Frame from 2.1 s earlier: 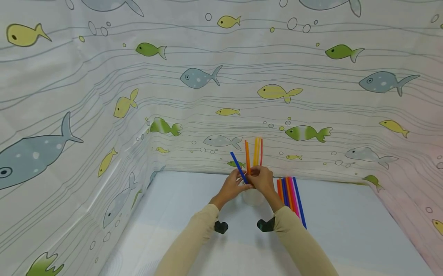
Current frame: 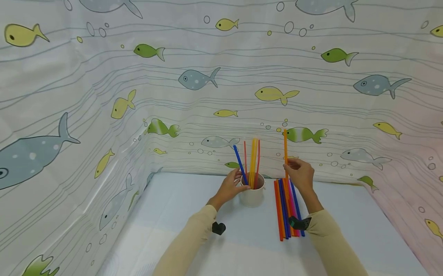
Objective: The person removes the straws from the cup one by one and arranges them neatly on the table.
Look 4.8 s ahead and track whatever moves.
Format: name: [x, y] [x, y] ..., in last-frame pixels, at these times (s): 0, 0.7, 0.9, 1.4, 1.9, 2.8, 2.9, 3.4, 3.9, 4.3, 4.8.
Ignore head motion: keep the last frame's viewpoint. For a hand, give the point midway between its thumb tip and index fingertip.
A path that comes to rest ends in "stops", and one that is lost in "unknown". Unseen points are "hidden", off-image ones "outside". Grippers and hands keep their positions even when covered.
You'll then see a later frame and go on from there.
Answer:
thick orange straw: [286, 163] [303, 188] [304, 194] [304, 202] [303, 203] [300, 206] stops
right hand: [283, 162] [300, 186] [301, 192] [301, 199] [299, 201] [298, 204] [298, 204] [297, 201] [287, 182] [266, 170] [246, 170]

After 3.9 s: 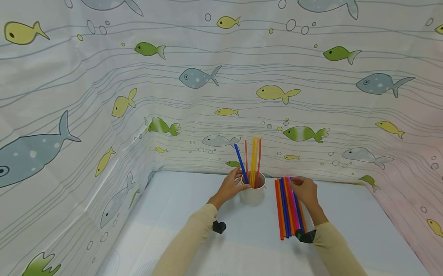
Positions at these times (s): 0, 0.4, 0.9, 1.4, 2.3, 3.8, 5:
thick blue straw: [242, 164] [242, 164] [242, 164] [241, 163] [240, 164] [263, 145] [302, 184]
right hand: [288, 181] [267, 169] [247, 169] [241, 173] [240, 174] [260, 148] [299, 180]

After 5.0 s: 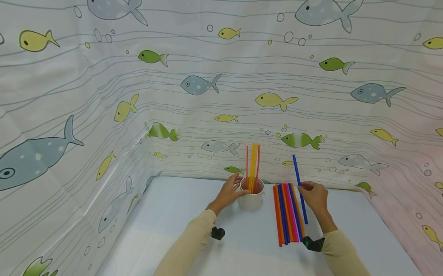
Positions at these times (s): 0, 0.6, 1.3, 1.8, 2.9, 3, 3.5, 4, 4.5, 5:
thick blue straw: [300, 189] [303, 207] [304, 213] stops
left hand: [240, 183] [240, 183] [240, 183] [241, 182] [240, 182] [240, 182] [240, 183] [239, 177] [239, 171] [242, 171]
right hand: [297, 186] [301, 203] [301, 210] [300, 211] [263, 188] [258, 186] [250, 183] stops

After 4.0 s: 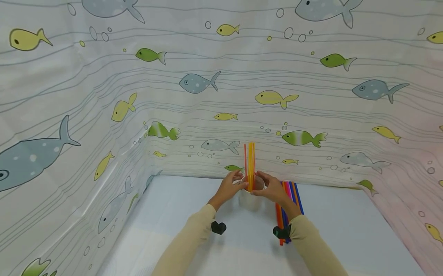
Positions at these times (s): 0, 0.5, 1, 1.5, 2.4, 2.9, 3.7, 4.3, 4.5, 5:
thin red straw: [246, 165] [246, 165] [246, 165] [246, 164] [244, 161] [240, 152] [228, 166] [225, 193] [224, 198] [224, 209]
left hand: [240, 176] [239, 170] [242, 170] [243, 167] [241, 161] [236, 145] [225, 157] [221, 182] [220, 188] [220, 196]

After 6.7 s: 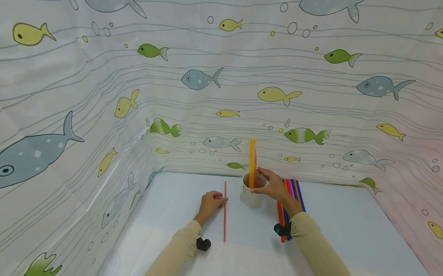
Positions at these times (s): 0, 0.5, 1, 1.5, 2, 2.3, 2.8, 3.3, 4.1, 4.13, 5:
thin yellow straw: [251, 163] [251, 163] [251, 163] [251, 163] [251, 163] [251, 163] [252, 163] [248, 163] [243, 147] [243, 147] [227, 161]
left hand: [221, 199] [219, 198] [222, 185] [235, 170] [244, 168] [246, 168] [247, 168] [245, 165] [240, 145] [239, 145] [223, 157]

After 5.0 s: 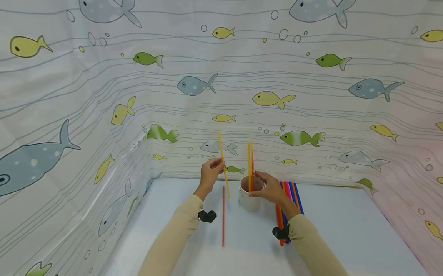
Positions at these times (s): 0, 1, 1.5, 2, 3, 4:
thin yellow straw: [224, 165] [216, 197] [216, 205] [217, 207] [220, 211] [220, 213]
left hand: [220, 161] [212, 192] [213, 199] [213, 201] [213, 203] [220, 187]

